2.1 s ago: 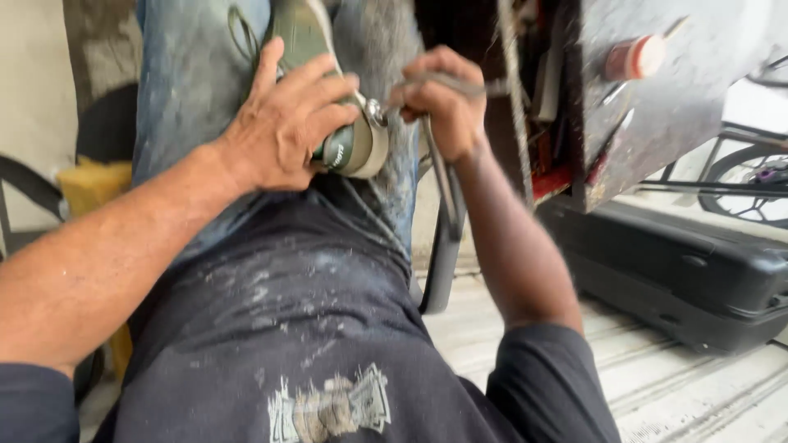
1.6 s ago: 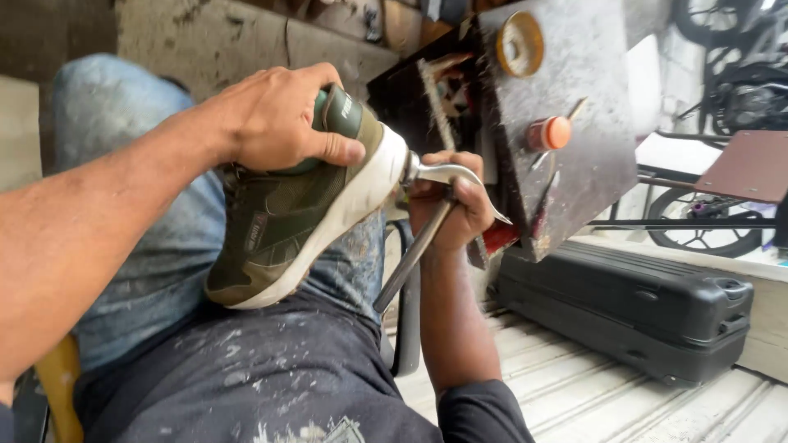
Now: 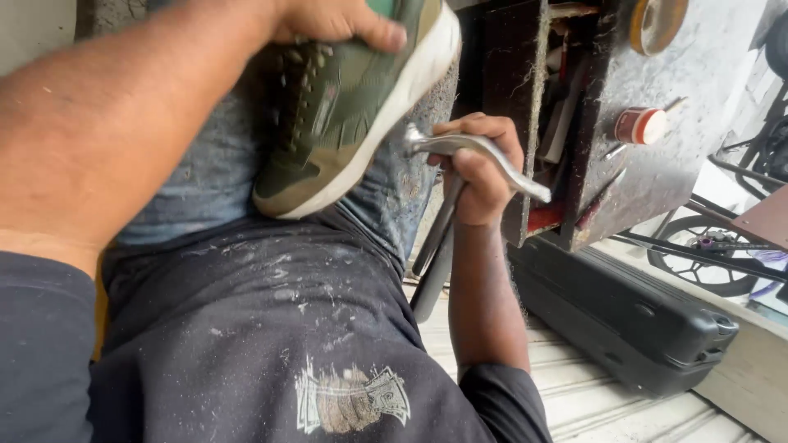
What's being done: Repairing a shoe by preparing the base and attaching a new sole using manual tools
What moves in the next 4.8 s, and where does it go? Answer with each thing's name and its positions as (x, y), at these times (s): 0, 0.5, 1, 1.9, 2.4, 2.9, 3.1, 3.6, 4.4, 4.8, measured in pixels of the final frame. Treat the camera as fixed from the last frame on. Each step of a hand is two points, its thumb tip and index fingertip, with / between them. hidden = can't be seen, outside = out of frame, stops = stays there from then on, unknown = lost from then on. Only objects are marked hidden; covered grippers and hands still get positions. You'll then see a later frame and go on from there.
olive green sneaker: (351, 105) (348, 110) (345, 115) (336, 114) (341, 156) (367, 152) (362, 158) (357, 154) (351, 149) (374, 125)
metal cobbler's hammer: (465, 166) (431, 172) (435, 156) (431, 61) (452, 224) (451, 250) (447, 254) (459, 257) (438, 268) (487, 246)
right hand: (459, 150)/(467, 128) (436, 160)/(429, 143) (410, 146)/(411, 131) (410, 51)/(413, 38) (460, 217)/(453, 195) (453, 249)/(446, 228) (448, 254)/(442, 233) (446, 248)/(450, 233) (422, 249)/(431, 236) (489, 247)/(490, 220)

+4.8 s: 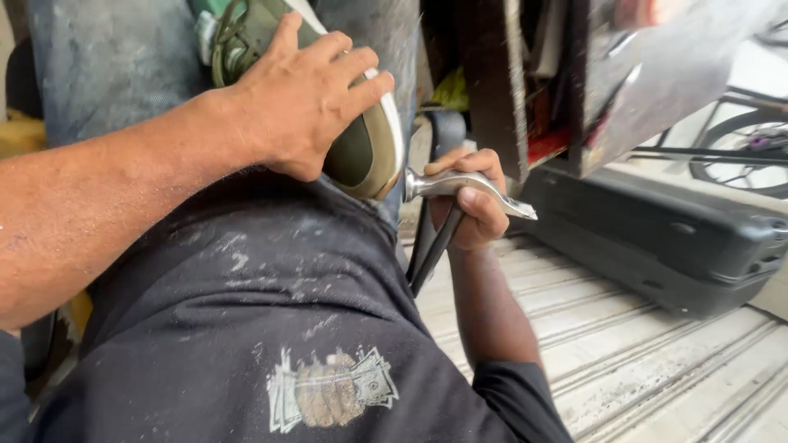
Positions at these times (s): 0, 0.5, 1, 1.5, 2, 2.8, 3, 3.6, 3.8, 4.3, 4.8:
olive green sneaker: (308, 80) (300, 60) (299, 58) (298, 31) (293, 37) outside outside (290, 16) (289, 20) (287, 25) (310, 35)
metal cobbler's hammer: (461, 197) (472, 167) (482, 148) (480, 150) (478, 159) (493, 136) (482, 141) (523, 95) (524, 87) (516, 95) (493, 142)
left hand: (320, 142)/(387, 76) (389, 140)/(415, 52) (361, 128)/(402, 64) (374, 132)/(414, 37) (378, 126)/(409, 32) (413, 119)/outside (415, 108)/(439, 5) (408, 112)/(436, 26) (398, 109)/(433, 36) (397, 99)/(430, 41) (411, 97)/(433, 68)
right hand: (464, 198)/(458, 166) (486, 157)/(480, 133) (460, 146)/(464, 119) (466, 146)/(482, 124) (457, 133)/(470, 114) (473, 120)/(508, 102) (463, 109)/(487, 98) (493, 89)/(500, 67) (491, 88)/(494, 62) (478, 95)/(482, 72) (488, 134)/(493, 114)

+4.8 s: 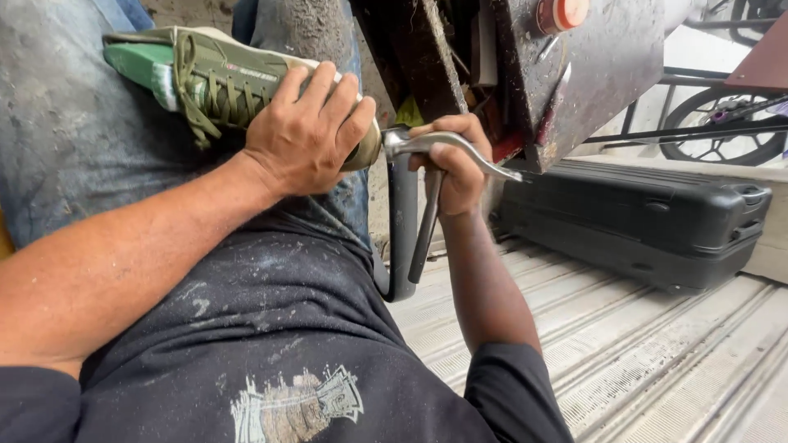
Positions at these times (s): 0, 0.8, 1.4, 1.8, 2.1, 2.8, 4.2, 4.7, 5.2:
olive green sneaker: (246, 92) (245, 135) (231, 141) (227, 139) (226, 140) (224, 138) (183, 145) (183, 181) (176, 173)
metal cobbler's hammer: (437, 160) (424, 203) (416, 237) (370, 225) (365, 223) (364, 199) (358, 182) (306, 173) (297, 162)
left hand: (351, 131)/(366, 104) (313, 191)/(330, 174) (268, 189)/(285, 166) (263, 189)/(282, 166) (265, 189)/(283, 167) (262, 188)/(281, 171) (215, 260)/(214, 188) (130, 252)/(177, 242) (138, 263)/(174, 238)
right hand: (431, 153)/(432, 135) (418, 202)/(399, 183) (392, 248)/(390, 209) (339, 238)/(338, 212) (332, 230)/(335, 213) (323, 209)/(325, 190) (323, 182)/(326, 159) (285, 176)/(270, 166) (267, 165)/(258, 159)

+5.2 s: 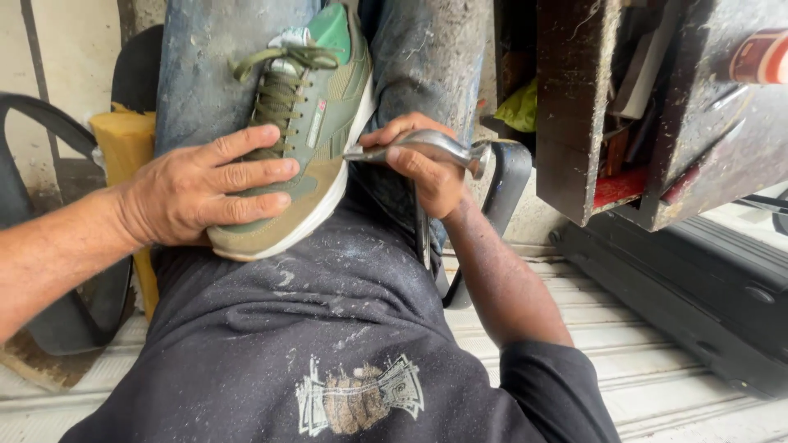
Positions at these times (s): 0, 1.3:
metal cobbler's hammer: (419, 158) (423, 138)
right hand: (389, 153)/(379, 142) (396, 127)/(392, 115)

